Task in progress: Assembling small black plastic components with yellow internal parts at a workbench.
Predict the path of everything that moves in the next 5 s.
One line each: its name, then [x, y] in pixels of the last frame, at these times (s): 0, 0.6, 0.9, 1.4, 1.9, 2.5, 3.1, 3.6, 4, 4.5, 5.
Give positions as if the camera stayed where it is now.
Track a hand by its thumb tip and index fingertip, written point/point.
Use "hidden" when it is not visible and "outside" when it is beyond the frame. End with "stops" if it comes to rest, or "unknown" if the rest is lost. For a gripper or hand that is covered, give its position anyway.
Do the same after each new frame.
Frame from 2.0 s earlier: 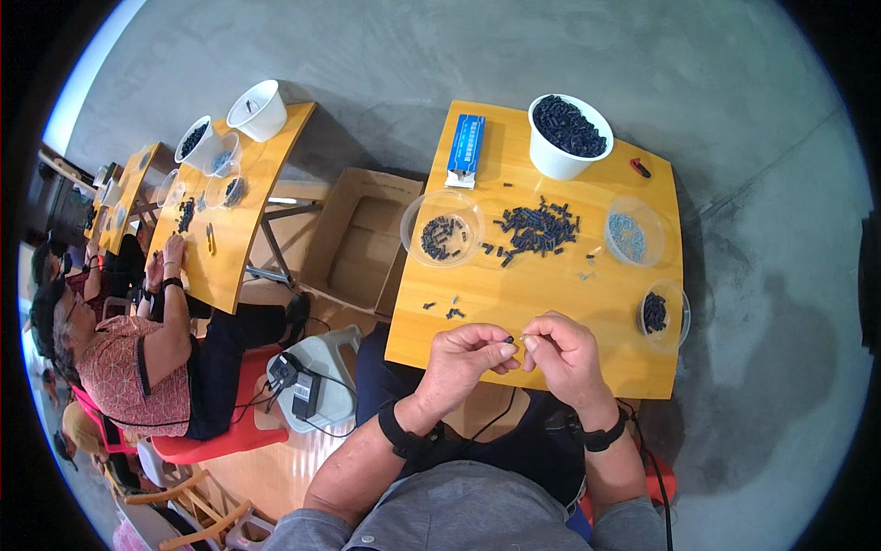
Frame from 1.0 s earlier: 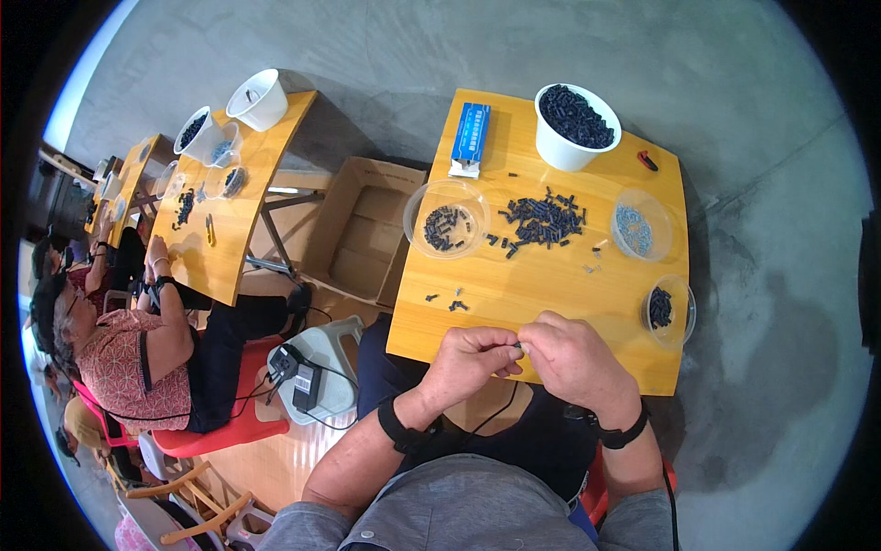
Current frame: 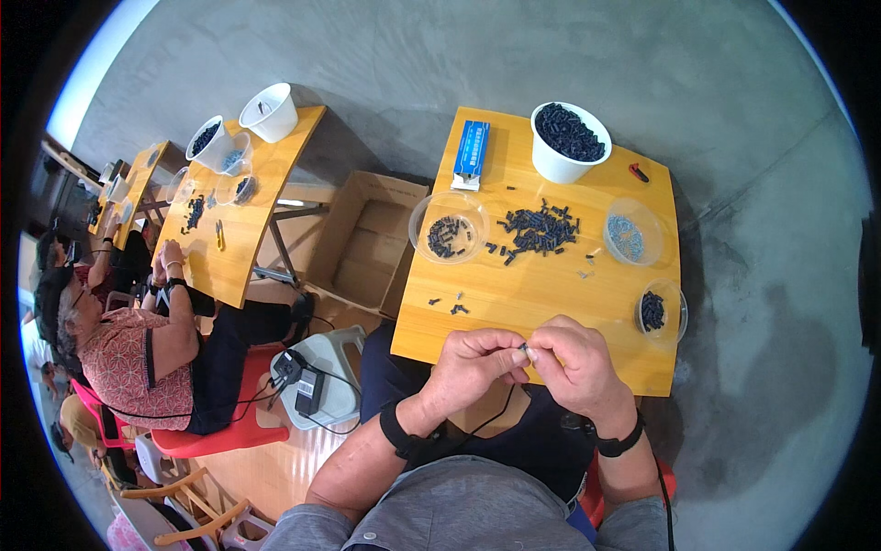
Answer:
small black plastic piece: [523, 347] [522, 351] [521, 353] [503, 353] [505, 353] [510, 348] [521, 371] [523, 375] [522, 372] [522, 368] [526, 365]
left hand: [522, 354]/[527, 353] [517, 360]/[523, 359] [517, 357]/[523, 357] [501, 358]/[505, 358] [502, 359]/[507, 355] [505, 357]/[512, 349] [518, 379]/[527, 375] [518, 382]/[525, 379] [517, 379]/[525, 375] [517, 375]/[526, 371] [518, 371]/[528, 368]
right hand: [537, 349]/[538, 347] [528, 356]/[525, 355] [539, 312]/[537, 312] [542, 255]/[550, 258] [544, 266]/[551, 268] [553, 292]/[547, 290] [550, 362]/[543, 353] [546, 370]/[540, 367] [538, 368]/[535, 363] [536, 364]/[534, 359] [530, 364]/[526, 358]

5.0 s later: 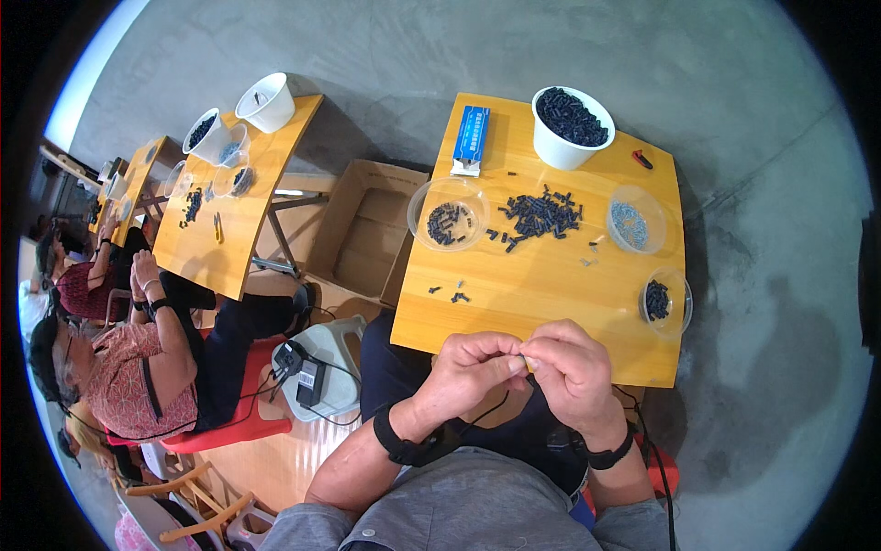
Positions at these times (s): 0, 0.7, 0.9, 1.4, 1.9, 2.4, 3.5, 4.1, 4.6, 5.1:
small black plastic piece: hidden hidden hidden hidden hidden hidden [565, 246] [537, 289] [513, 328] [509, 349]
left hand: [520, 362]/[530, 358] [529, 360]/[536, 358] [528, 357]/[537, 349] [532, 360]/[540, 365] [522, 366]/[538, 359] [516, 360]/[520, 342] [501, 355]/[501, 348] [502, 324]/[504, 309] [511, 333]/[516, 329] [505, 352]/[509, 351]
right hand: [532, 355]/[528, 348] [573, 329]/[558, 339] [559, 325]/[532, 378] [548, 327]/[539, 388] [522, 343]/[505, 369] [667, 292]/[671, 310] [565, 249]/[566, 242] [547, 292]/[540, 287] [524, 329]/[518, 331] [602, 266]/[604, 261]

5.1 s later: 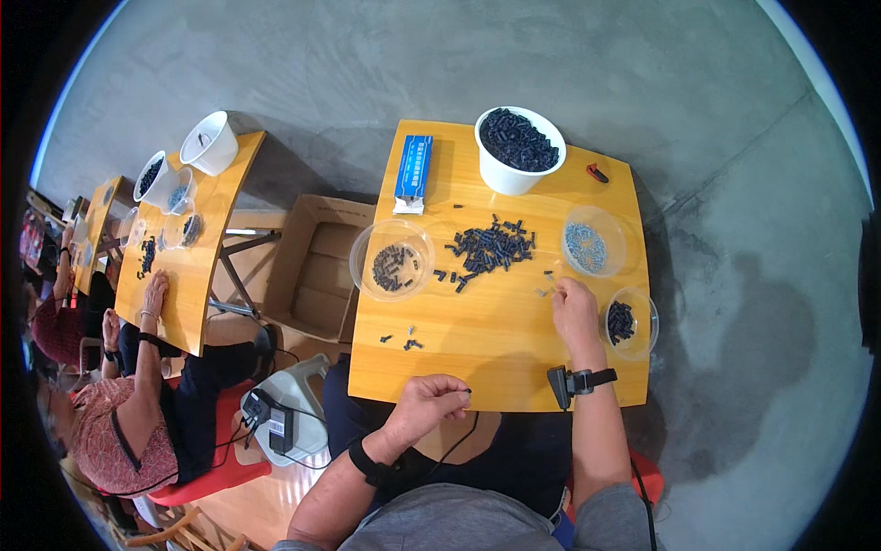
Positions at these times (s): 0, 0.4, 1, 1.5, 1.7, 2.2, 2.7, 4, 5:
small black plastic piece: [468, 391] [472, 391] [481, 401] [482, 425] [483, 428] [484, 434] hidden [455, 395] [459, 386]
tiny light-blue insert: hidden hidden [502, 396] [486, 434] [487, 437] [488, 445] hidden hidden hidden
left hand: [464, 395]/[468, 393] [467, 394]/[472, 394] [475, 406]/[483, 403] [478, 432]/[487, 427] [477, 434]/[485, 428] [480, 443]/[491, 436] [478, 437]/[490, 432] [452, 399]/[457, 398] [455, 392]/[463, 388]
right hand: [560, 292]/[562, 287] [553, 293]/[557, 289] [516, 389]/[507, 388] [500, 430]/[489, 430] [496, 438]/[485, 435] [502, 445]/[500, 444] [494, 443]/[490, 440] [507, 272]/[511, 268] [514, 273]/[514, 268]

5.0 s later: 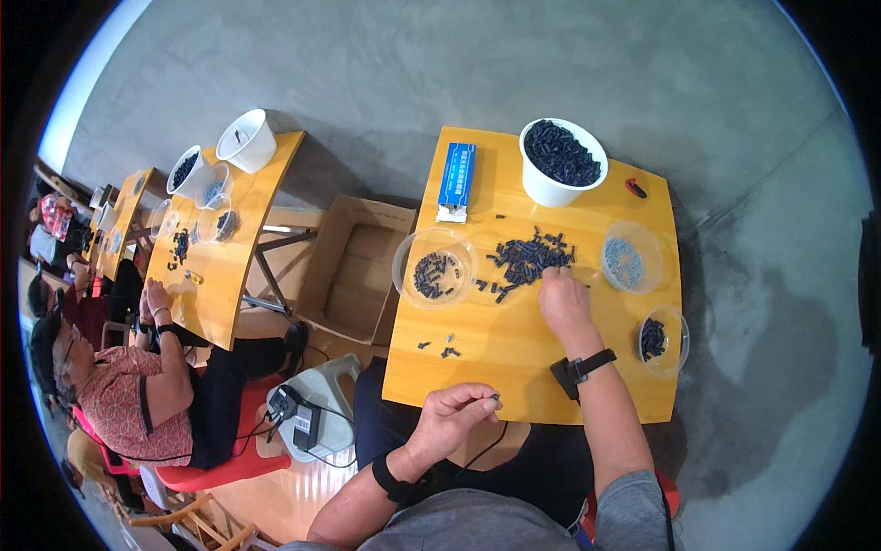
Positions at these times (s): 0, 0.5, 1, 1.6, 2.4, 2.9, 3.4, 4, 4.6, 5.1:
small black plastic piece: [494, 397] [496, 398] [512, 423] [513, 432] [511, 434] [513, 425] [512, 419] [511, 412] [512, 417] [519, 418]
small black plastic sleeve: hidden hidden [529, 419] [522, 432] [516, 435] [515, 424] [514, 418] [513, 411] [515, 416] [520, 419]
left hand: [491, 402]/[498, 399] [489, 404]/[496, 399] [506, 431]/[516, 424] [509, 439]/[518, 435] [505, 440]/[516, 441] [509, 433]/[518, 430] [505, 423]/[514, 421] [506, 418]/[516, 417] [511, 422]/[521, 421] [518, 422]/[527, 421]
right hand: [552, 286]/[553, 281] [552, 299]/[552, 293] [540, 420]/[534, 414] [528, 434]/[527, 430] [524, 430]/[518, 428] [528, 423]/[523, 421] [519, 419]/[518, 416] [523, 408]/[520, 405] [525, 414]/[522, 409] [531, 413]/[529, 413]

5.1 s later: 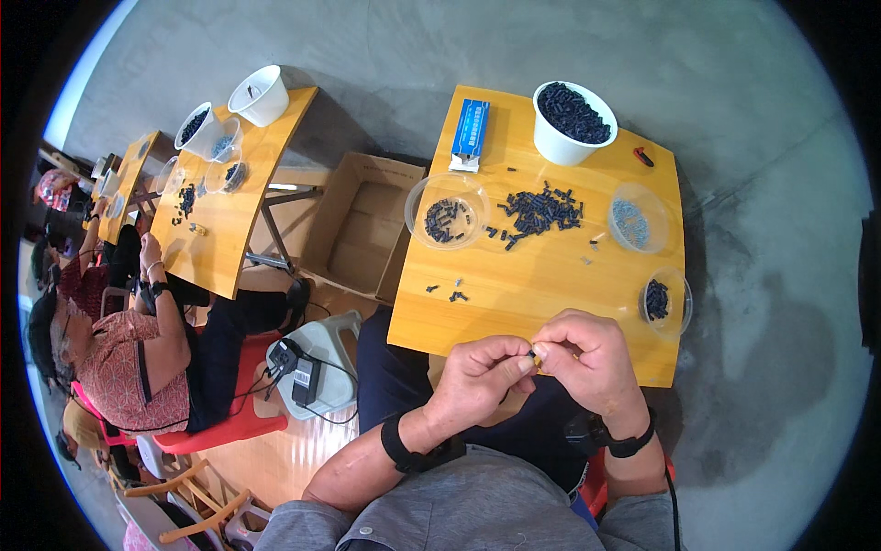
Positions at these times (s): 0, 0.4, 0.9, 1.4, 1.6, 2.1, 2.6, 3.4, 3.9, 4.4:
small black plastic piece: [530, 355] [533, 364] [537, 376] [540, 383] [539, 377] hidden hidden hidden hidden hidden
small black plastic sleeve: [533, 353] [536, 362] [542, 368] [543, 380] [542, 374] hidden hidden hidden hidden hidden
left hand: [529, 359]/[538, 359] [531, 370]/[540, 370] [533, 386]/[543, 376] [531, 385]/[545, 378] [532, 386]/[547, 381] [519, 377]/[533, 371] [505, 352]/[509, 336] [488, 335]/[494, 330] stops
right hand: [545, 346]/[542, 346] [545, 358]/[542, 360] [566, 352]/[541, 392] [561, 346]/[544, 412] [547, 342]/[538, 404] [512, 355]/[485, 369] [660, 292]/[667, 306] [596, 250]/[598, 250] [519, 253]/[515, 244] [517, 261]/[520, 258]

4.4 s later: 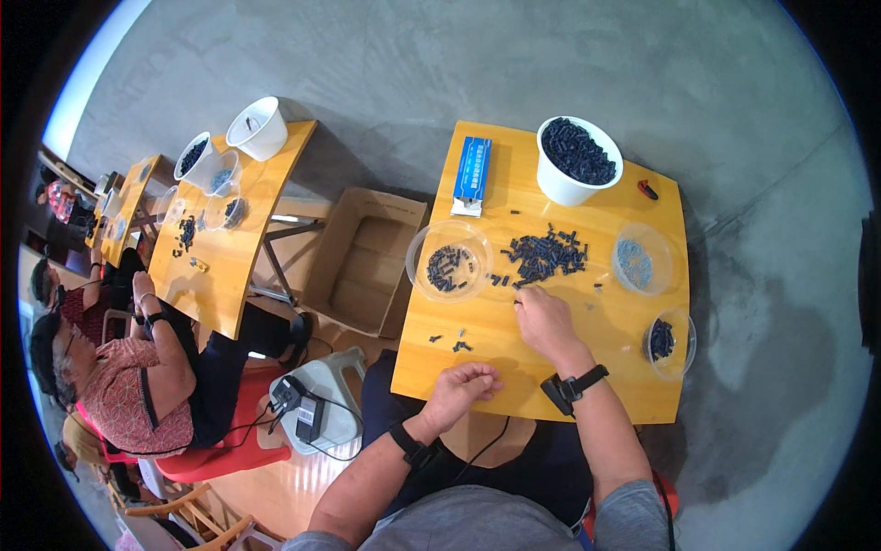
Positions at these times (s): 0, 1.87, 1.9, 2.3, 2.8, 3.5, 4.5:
small black plastic piece: [519, 302] [500, 397] [501, 397] [501, 392] [500, 390] [500, 394] [523, 419]
left hand: [488, 380]/[495, 373] [496, 401]/[499, 400] [497, 401]/[499, 400] [497, 398]/[501, 396] [496, 395]/[500, 394] [497, 398]/[501, 395] [517, 417]/[525, 408]
right hand: [520, 306]/[523, 303] [607, 299]/[612, 285] [607, 299]/[611, 285] [599, 297]/[602, 293] [603, 304]/[605, 303] [600, 302]/[600, 298] [558, 393]/[553, 389]

